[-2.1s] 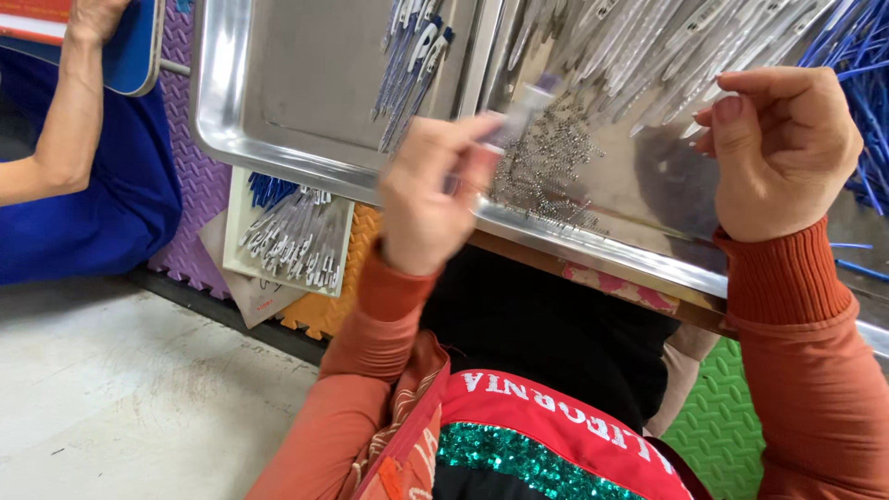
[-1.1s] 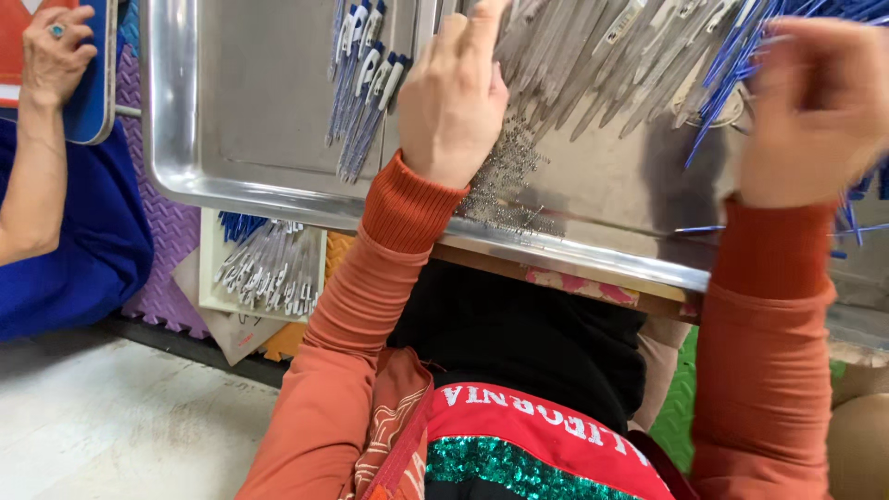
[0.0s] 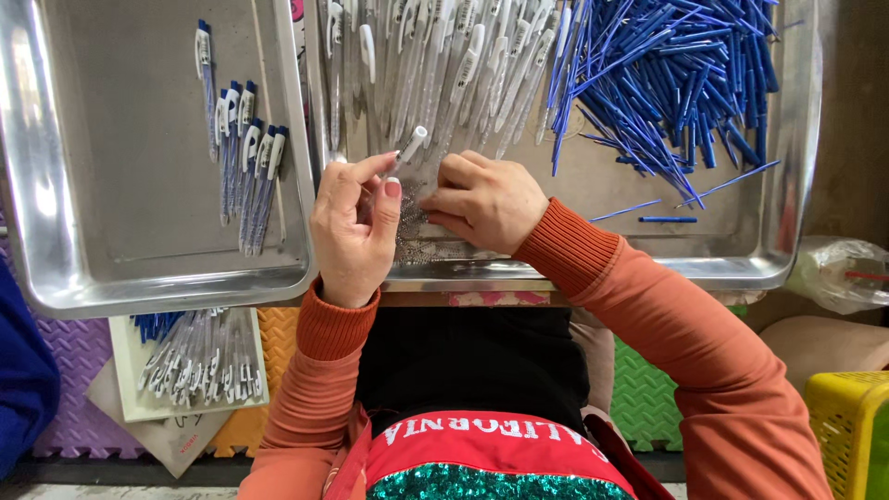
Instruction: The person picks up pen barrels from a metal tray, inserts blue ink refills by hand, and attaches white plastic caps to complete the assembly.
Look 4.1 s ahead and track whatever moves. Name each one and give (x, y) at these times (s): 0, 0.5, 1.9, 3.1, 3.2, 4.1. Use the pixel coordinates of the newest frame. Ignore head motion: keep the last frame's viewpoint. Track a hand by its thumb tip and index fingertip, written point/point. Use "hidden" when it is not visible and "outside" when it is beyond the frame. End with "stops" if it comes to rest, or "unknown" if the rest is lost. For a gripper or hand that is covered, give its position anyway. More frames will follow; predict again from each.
clear pen barrel with white clip: (397, 162) (401, 162) (415, 190) (412, 181) (411, 181) (418, 189)
thin blue ink refill: hidden hidden hidden hidden (609, 62) (532, 118)
left hand: (392, 180)/(393, 159) (394, 179)/(396, 156) (406, 192)/(424, 170) (411, 192)/(421, 167) (409, 195)/(421, 166) (413, 199)/(430, 173)
right hand: (423, 216)/(435, 208) (432, 218)/(425, 212) (468, 151)/(474, 145) (592, 68)/(591, 74) (603, 64)/(604, 65) (567, 85)/(595, 79)

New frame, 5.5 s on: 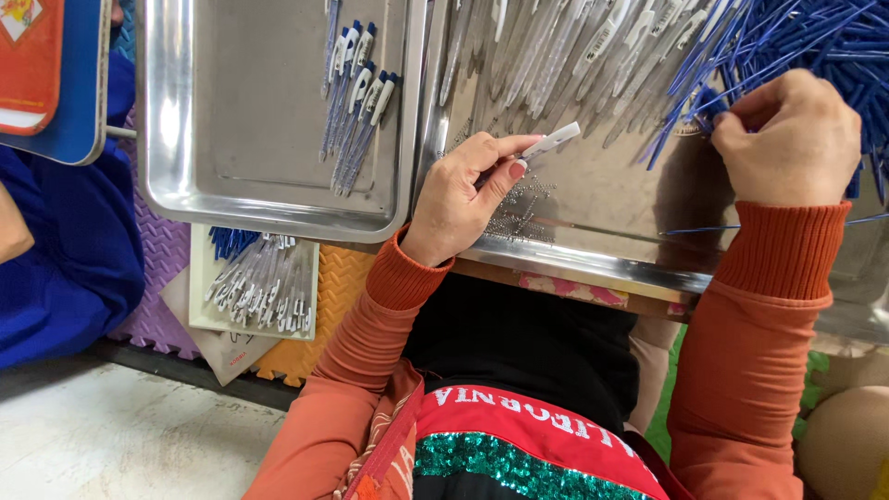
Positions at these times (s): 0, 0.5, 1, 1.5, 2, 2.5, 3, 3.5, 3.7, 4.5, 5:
clear pen barrel with white clip: (525, 156) (525, 158) (529, 166) (527, 164) (527, 164) (531, 166) (532, 170) (532, 176) (532, 174) (361, 119) hidden
blue plastic pen plunger: hidden (676, 104) (632, 128) (604, 134) (586, 139) (577, 148) (575, 153) hidden hidden hidden hidden
left hand: (519, 163)/(535, 138) (522, 168)/(538, 141) (527, 173)/(544, 150) (525, 172)/(542, 149) (525, 172)/(543, 147) (528, 176)/(544, 153) (531, 179)/(549, 153) (528, 181)/(542, 171) (531, 180)/(546, 168) (360, 144)/(354, 107) (358, 128)/(355, 83)
right hand: (732, 117)/(741, 121) (673, 115)/(694, 66) (635, 118)/(674, 108) (620, 116)/(641, 120) (598, 126)/(616, 128) (584, 141)/(596, 139) (580, 146)/(587, 142) (588, 157)/(593, 145) (587, 152)/(592, 147) (719, 97)/(734, 95) (721, 93)/(727, 85)

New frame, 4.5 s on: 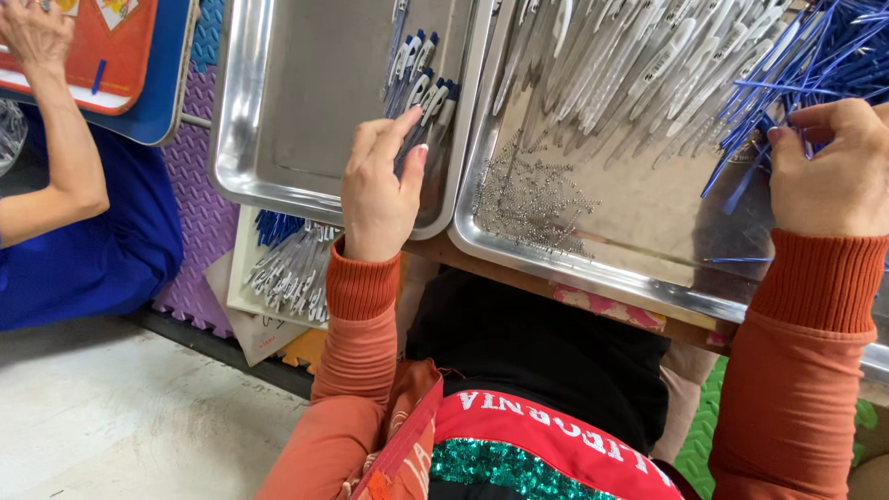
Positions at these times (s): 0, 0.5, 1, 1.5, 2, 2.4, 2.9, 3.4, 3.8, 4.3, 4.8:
clear pen barrel with white clip: hidden hidden hidden hidden (575, 132) (579, 138) (608, 170) (604, 178) (608, 182) (608, 173) (610, 171)
small metal spring: hidden hidden hidden hidden hidden hidden (688, 144) (674, 156) (677, 150) hidden hidden
left hand: (416, 146)/(415, 111) (414, 132)/(416, 89) (602, 68)/(621, 35) (581, 60)/(594, 1) (561, 164)/(575, 113) (564, 169)/(583, 121) (578, 183)/(615, 154) (577, 188)/(615, 161) (587, 198)/(618, 166) (584, 195)/(616, 160) (581, 192)/(612, 159)
right hand: (781, 128)/(798, 127) (784, 125)/(792, 116) (801, 117)/(803, 109) (593, 192)/(594, 186) (595, 213)/(602, 201) (597, 211)/(593, 184) (705, 129)/(741, 131) (681, 143)/(720, 140) (669, 149)/(707, 154) (867, 89)/(860, 81) (755, 146)/(774, 114)

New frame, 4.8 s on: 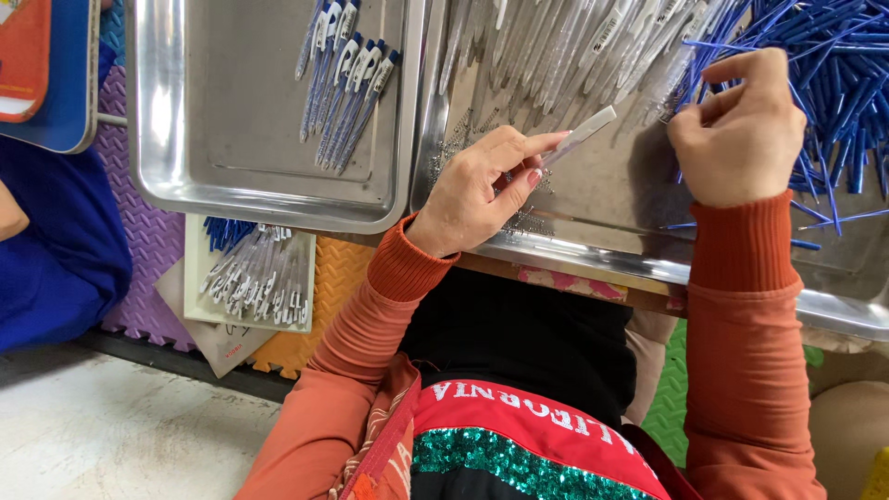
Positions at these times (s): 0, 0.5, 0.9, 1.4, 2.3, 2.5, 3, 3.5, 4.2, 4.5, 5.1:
thin blue ink refill: hidden (742, 82) (739, 77) (647, 117) hidden hidden hidden hidden hidden hidden hidden
blue plastic pen plunger: hidden hidden hidden hidden hidden hidden (661, 103) (665, 100) (628, 119) (625, 125) (618, 134)
right hand: (699, 111)/(716, 78) (713, 92)/(687, 95) (724, 79)/(696, 88) (620, 139)/(616, 111) (725, 100)/(741, 107) (736, 97)/(747, 107) (661, 95)/(706, 71) (670, 97)/(709, 76) (626, 121)/(646, 114) (627, 121)/(631, 116) (615, 139)/(622, 130)

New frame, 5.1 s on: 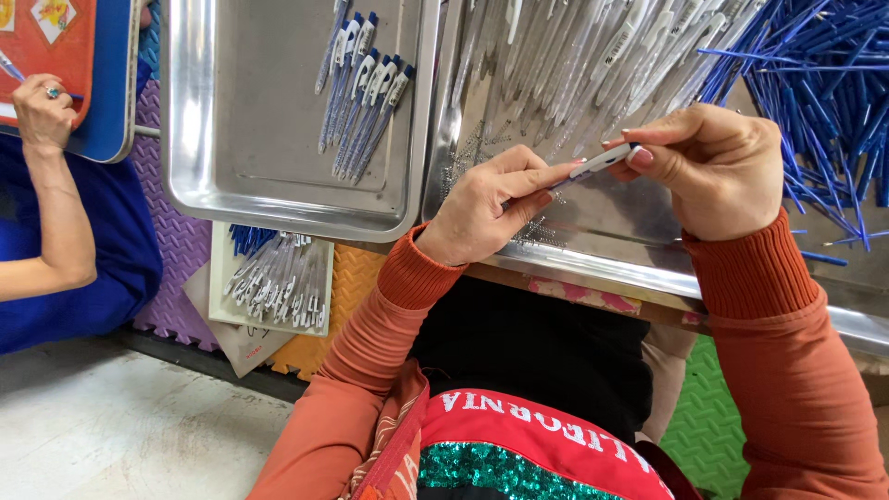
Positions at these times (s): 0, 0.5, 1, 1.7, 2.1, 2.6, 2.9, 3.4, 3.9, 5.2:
left hand: (550, 196)/(576, 162) (551, 196)/(578, 165) (552, 195)/(578, 162) (550, 198)/(576, 168) (553, 198)/(578, 168) (551, 198)/(579, 168) (551, 198)/(578, 167) (554, 196)/(580, 164) (554, 198)/(579, 166) outside/(375, 13)
right hand: (627, 152)/(634, 143) (631, 151)/(644, 151) (643, 133)/(634, 132) (626, 150)/(623, 138) (634, 146)/(646, 147) (632, 150)/(650, 150) (641, 145)/(659, 143) (640, 131)/(652, 135) (640, 131)/(640, 127) (819, 52)/(799, 64)

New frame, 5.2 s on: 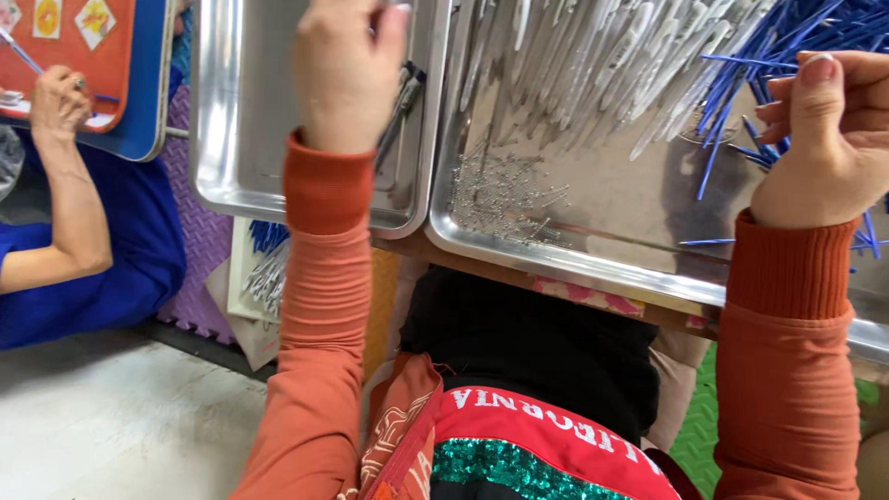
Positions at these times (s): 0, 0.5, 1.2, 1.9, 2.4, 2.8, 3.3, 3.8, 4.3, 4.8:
clear pen barrel with white clip: hidden hidden (525, 91) (567, 165) (529, 137) (536, 136) (558, 158) (560, 164) (567, 169) (565, 170)
thin blue ink refill: hidden hidden hidden (722, 107) (609, 198) (606, 201) (645, 193) (729, 169) (718, 172) (735, 153)
small metal spring: hidden hidden hidden hidden hidden (569, 202) (572, 191) (644, 144) (629, 153) hidden
left hand: (393, 7)/(391, 21) (487, 46)/(497, 12) (539, 26)/(513, 53) (577, 175)/(591, 141) (543, 145)/(544, 110) (545, 147)/(552, 111) (568, 170)/(580, 136) (572, 176)/(585, 144) (572, 181)/(589, 155) (573, 184)/(590, 155)
right hand: (825, 57)/(807, 70) (858, 59)/(833, 59) (795, 76)/(793, 67) (727, 95)/(768, 89) (575, 202)/(586, 193) (578, 207)/(589, 203) (585, 202)/(592, 189) (658, 136)/(650, 137) (646, 142)/(631, 142) (830, 119)/(725, 112)

